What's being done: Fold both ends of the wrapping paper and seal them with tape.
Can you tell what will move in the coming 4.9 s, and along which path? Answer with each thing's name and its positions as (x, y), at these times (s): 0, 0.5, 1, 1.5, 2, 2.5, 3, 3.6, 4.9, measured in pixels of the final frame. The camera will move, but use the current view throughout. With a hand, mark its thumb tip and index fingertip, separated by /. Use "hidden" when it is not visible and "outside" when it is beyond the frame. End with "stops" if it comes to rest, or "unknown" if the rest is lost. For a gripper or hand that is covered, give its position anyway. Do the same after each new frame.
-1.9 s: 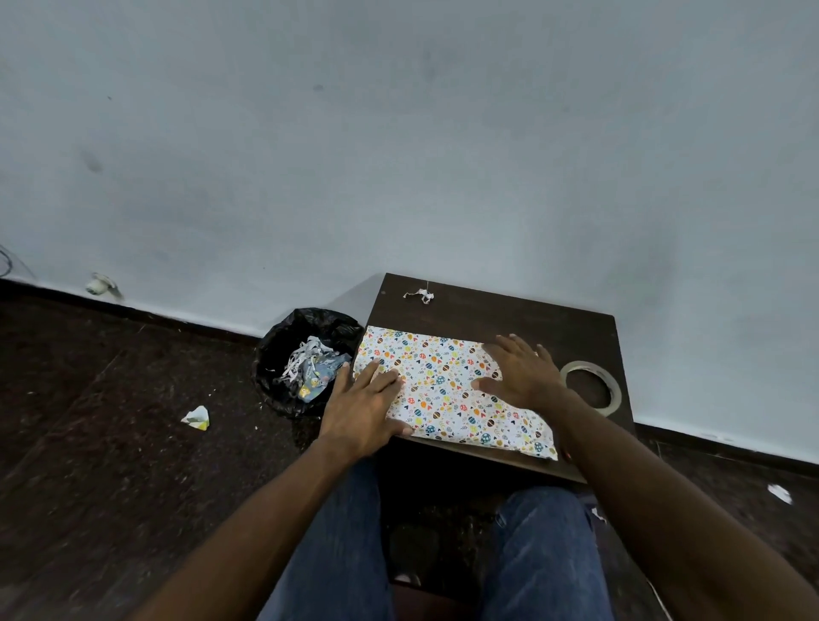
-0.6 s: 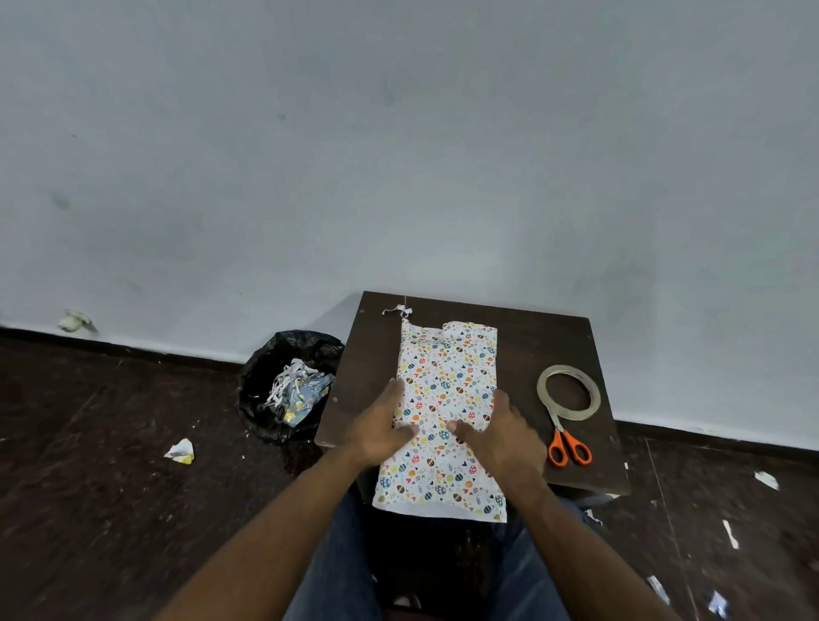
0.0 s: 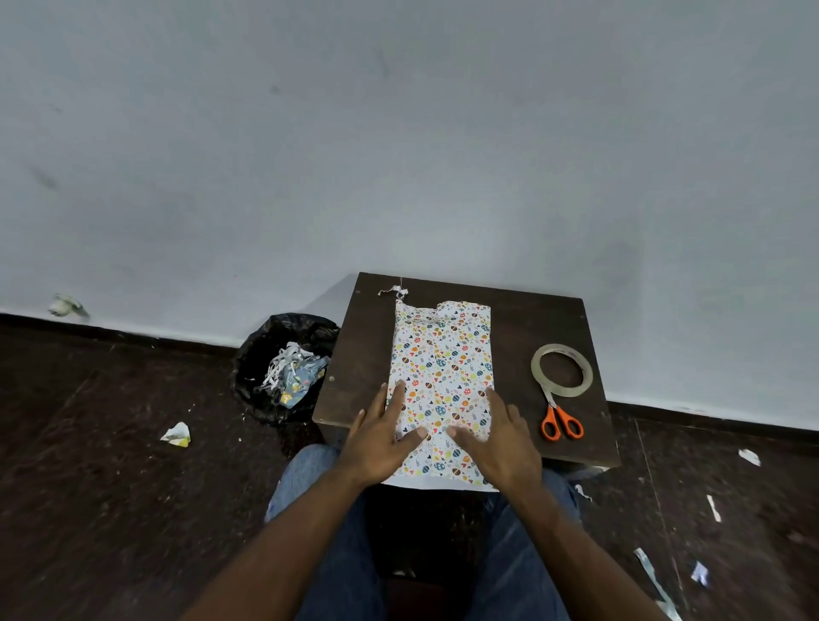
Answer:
right hand: (450, 422)/(488, 387) (451, 432)/(486, 390) (478, 442)/(502, 438) (488, 452)/(499, 452) (467, 458)/(478, 451) (452, 426)/(465, 397) (464, 442)/(458, 397) (468, 457)/(466, 420) (482, 463)/(480, 466)

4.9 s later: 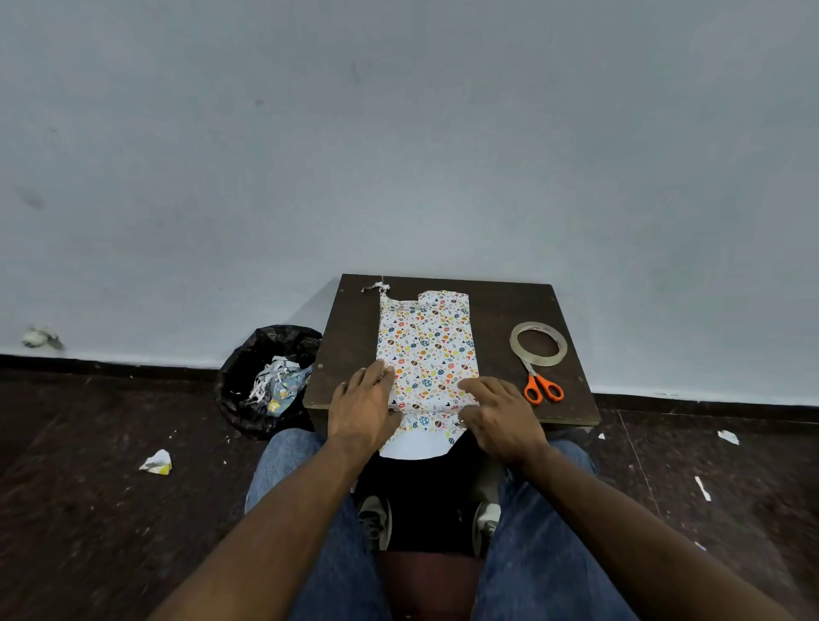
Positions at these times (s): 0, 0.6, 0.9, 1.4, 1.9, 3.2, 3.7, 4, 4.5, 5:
left hand: (402, 407)/(390, 361) (385, 411)/(375, 368) (385, 409)/(377, 425) (386, 414)/(378, 420) (373, 418)/(381, 424) (391, 416)/(387, 412) (388, 433)/(393, 427) (386, 441)/(386, 439) (385, 446)/(391, 441) (392, 441)/(402, 437)
right hand: (472, 431)/(470, 432) (475, 440)/(475, 441) (476, 446)/(476, 444) (476, 449)/(476, 446) (474, 449)/(473, 446) (463, 429)/(461, 432) (464, 429)/(463, 433) (463, 439)/(471, 442) stops

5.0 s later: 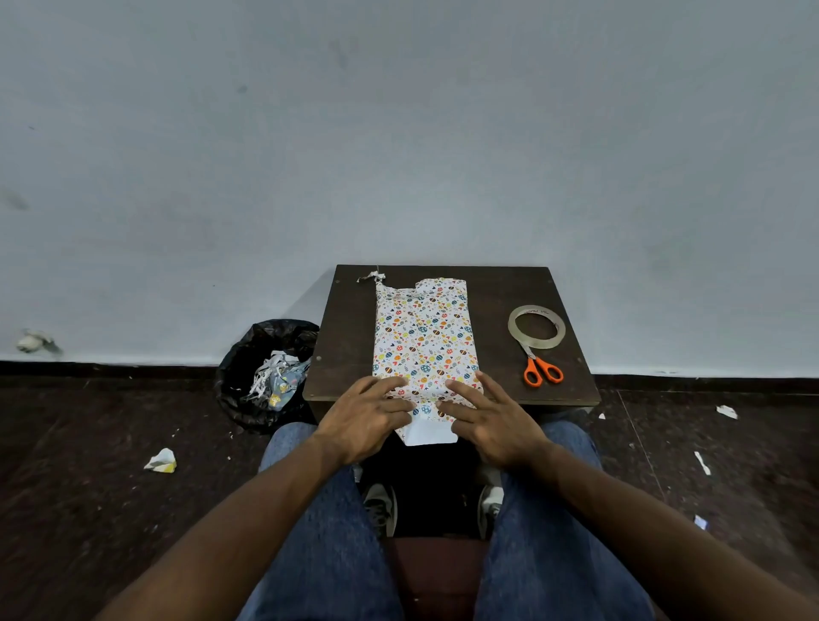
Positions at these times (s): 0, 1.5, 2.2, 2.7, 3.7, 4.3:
package in patterned wrapping paper: (425, 352) (433, 336) stops
left hand: (393, 429)/(404, 425) (403, 380)/(418, 356) (409, 378)/(415, 355) (408, 378)/(416, 353) (405, 380)/(436, 355) (401, 382)/(433, 358)
right hand: (462, 430)/(464, 430) (468, 396)/(460, 401) (480, 392)/(479, 390) (469, 388)/(475, 388) (465, 397)/(457, 386) (453, 402)/(457, 404)

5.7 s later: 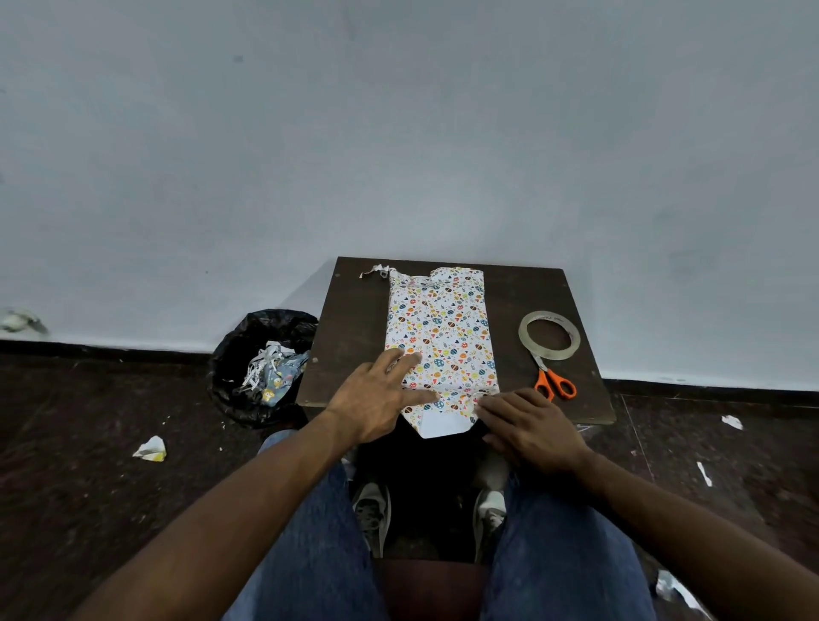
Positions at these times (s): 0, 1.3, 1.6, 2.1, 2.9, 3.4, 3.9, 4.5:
left hand: (394, 397)/(439, 386) (398, 403)/(410, 389) (404, 411)/(408, 392) (398, 408)/(402, 396) (402, 403)/(399, 396) (420, 382)/(405, 379) (422, 371)/(410, 369) (413, 362)/(403, 372)
right hand: (484, 431)/(479, 408) (479, 412)/(477, 413) (477, 409)/(471, 408) (477, 407)/(479, 423) (469, 400)/(469, 402) (460, 388)/(470, 388) (466, 381)/(475, 383) (462, 363)/(476, 372)

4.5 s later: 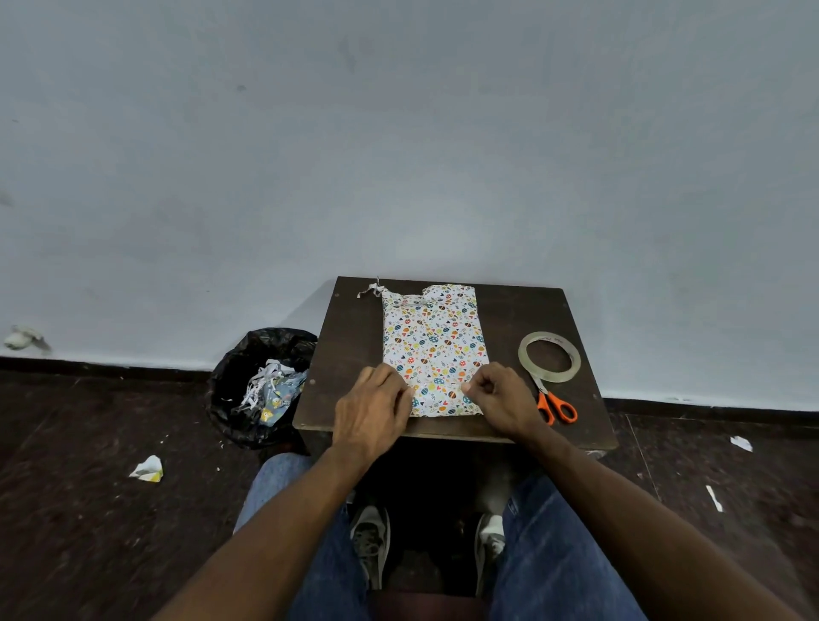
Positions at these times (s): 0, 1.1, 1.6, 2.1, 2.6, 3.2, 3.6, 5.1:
left hand: (410, 385)/(400, 395) (429, 434)/(445, 408) (430, 433)/(447, 410) (431, 425)/(445, 407) (446, 400)/(439, 391) (440, 385)/(427, 384) (441, 380)/(427, 384) (414, 388)/(408, 397)
right hand: (461, 385)/(475, 395) (487, 409)/(479, 391) (477, 416)/(477, 385) (490, 408)/(486, 384) (490, 405)/(487, 384) (469, 390)/(485, 394) (455, 395)/(465, 386) (460, 432)/(444, 401)

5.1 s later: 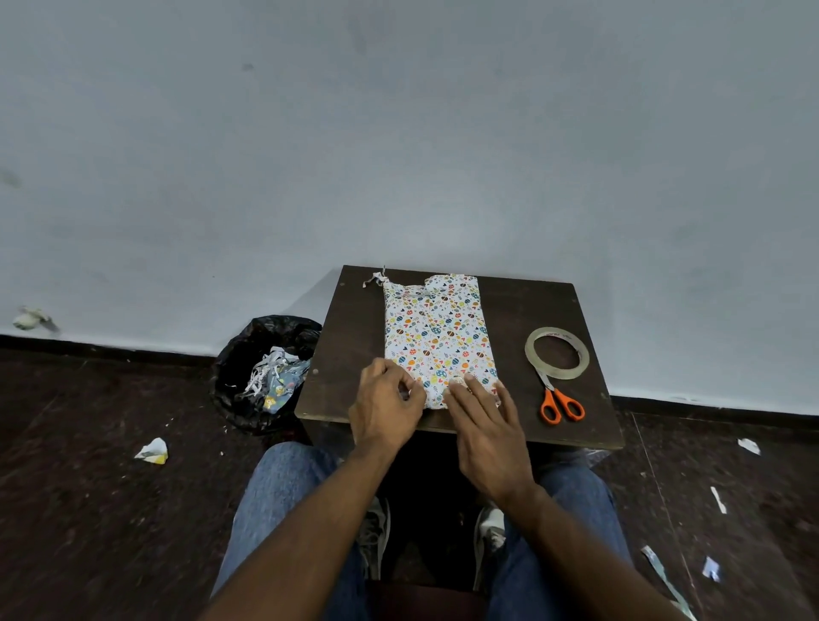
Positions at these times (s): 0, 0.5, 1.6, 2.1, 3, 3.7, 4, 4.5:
roll of clear tape: (557, 352) (557, 352) (557, 352) (555, 353) (472, 367) (469, 371) (466, 367) (448, 380)
left hand: (418, 381)/(411, 390) (415, 377)/(412, 377) (408, 428)/(423, 393) (426, 434)/(435, 390) (427, 436)/(433, 388) (416, 433)/(423, 385) (428, 377)/(431, 368) (433, 390)/(443, 389)
right hand: (463, 427)/(448, 395) (452, 446)/(457, 400) (474, 423)/(470, 392) (539, 372)/(547, 364) (477, 398)/(471, 393) (471, 394)/(465, 385) (470, 393)/(468, 392) (443, 406)/(442, 402)

